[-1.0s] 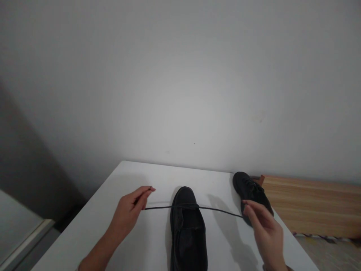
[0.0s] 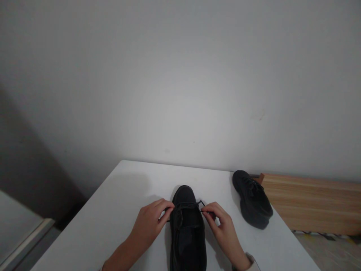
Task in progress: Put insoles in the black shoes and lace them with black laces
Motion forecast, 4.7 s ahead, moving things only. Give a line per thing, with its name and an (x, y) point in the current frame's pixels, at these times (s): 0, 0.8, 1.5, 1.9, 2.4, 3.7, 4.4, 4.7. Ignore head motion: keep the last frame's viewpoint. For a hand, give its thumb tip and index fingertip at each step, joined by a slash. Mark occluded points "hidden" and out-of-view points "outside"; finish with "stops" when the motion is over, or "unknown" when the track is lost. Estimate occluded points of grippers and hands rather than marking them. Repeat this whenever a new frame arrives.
left hand: (170, 209)/(174, 210) (166, 202)/(166, 208) (169, 212)/(174, 214) (171, 211)/(177, 212) (173, 213)/(179, 213) (178, 216)/(185, 212) (145, 189)/(147, 190) (170, 213)/(167, 214)
right hand: (204, 211)/(201, 214) (205, 212)/(202, 214) (204, 212)/(202, 215) (204, 212)/(201, 214) (203, 211)/(199, 213) (201, 212)/(193, 213) (267, 215)/(266, 214) (218, 213)/(217, 210)

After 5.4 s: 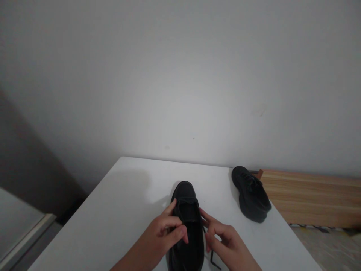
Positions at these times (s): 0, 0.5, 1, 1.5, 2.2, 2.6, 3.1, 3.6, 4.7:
black shoelace: (189, 202) (189, 204) (187, 202) (191, 206) (203, 226) (203, 211) (188, 215) (188, 217) (190, 218)
left hand: (189, 228)/(188, 244) (191, 237)/(193, 252) (187, 256)/outside (182, 227)/(182, 243) (204, 234)/(203, 253) (187, 204)/(196, 210) (145, 179)/(144, 169) (167, 208)/(169, 212) (174, 220)/(179, 223)
right hand: (204, 231)/(207, 252) (208, 240)/(221, 261) (208, 250)/(217, 259) (211, 230)/(212, 246) (209, 213)/(199, 222) (207, 203)/(203, 207) (248, 207)/(240, 199) (219, 229)/(212, 226) (206, 233)/(200, 224)

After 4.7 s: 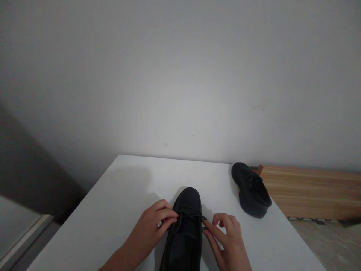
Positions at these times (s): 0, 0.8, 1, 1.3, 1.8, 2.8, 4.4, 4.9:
left hand: (174, 218)/(180, 221) (178, 225)/(186, 227) (179, 222)/(186, 227) (180, 226)/(187, 229) (160, 208)/(169, 215) (181, 228)/(181, 237) (184, 246)/(181, 255) (183, 230)/(181, 248)
right hand: (207, 230)/(201, 221) (202, 237)/(194, 222) (202, 234)/(191, 223) (203, 225)/(194, 226) (243, 217)/(239, 220) (207, 235)/(207, 244) unknown

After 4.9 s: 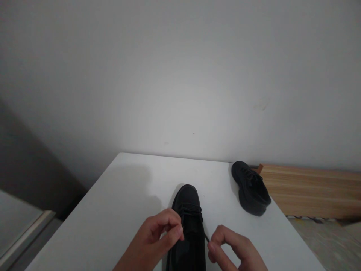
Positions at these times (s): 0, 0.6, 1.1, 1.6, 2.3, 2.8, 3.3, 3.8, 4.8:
black shoelace: (191, 213) (194, 217) (194, 221) (190, 215) (190, 216) (191, 216) (191, 217) (192, 217) (195, 220)
left hand: (183, 227)/(181, 244) (199, 244)/(197, 251) (191, 226)/(191, 233) (168, 209)/(171, 204) (171, 220)/(176, 224) (168, 223)/(176, 224) (176, 223)/(183, 222) (180, 230)/(189, 221) (183, 223)/(188, 230)

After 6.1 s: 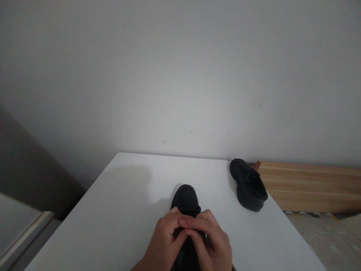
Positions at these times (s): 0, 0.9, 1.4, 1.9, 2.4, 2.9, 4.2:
left hand: (192, 225)/(195, 233) (192, 230)/(198, 232) (189, 224)/(190, 229) (185, 228)/(185, 235) (192, 219)/(191, 222) (194, 228)/(197, 232) (189, 223)/(199, 230)
right hand: (189, 228)/(183, 226) (197, 222)/(188, 216) (199, 223)/(191, 221) (208, 227)/(201, 223) (207, 227)/(204, 226) (200, 230)/(195, 231) (201, 228)/(194, 221)

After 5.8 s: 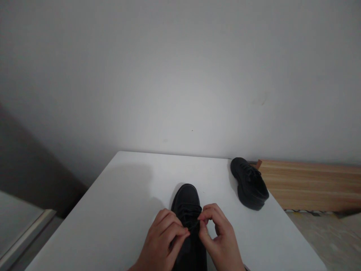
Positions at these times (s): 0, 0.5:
left hand: (184, 230)/(188, 237) outside/(173, 220)
right hand: (203, 220)/(200, 224) (207, 246)/(203, 222)

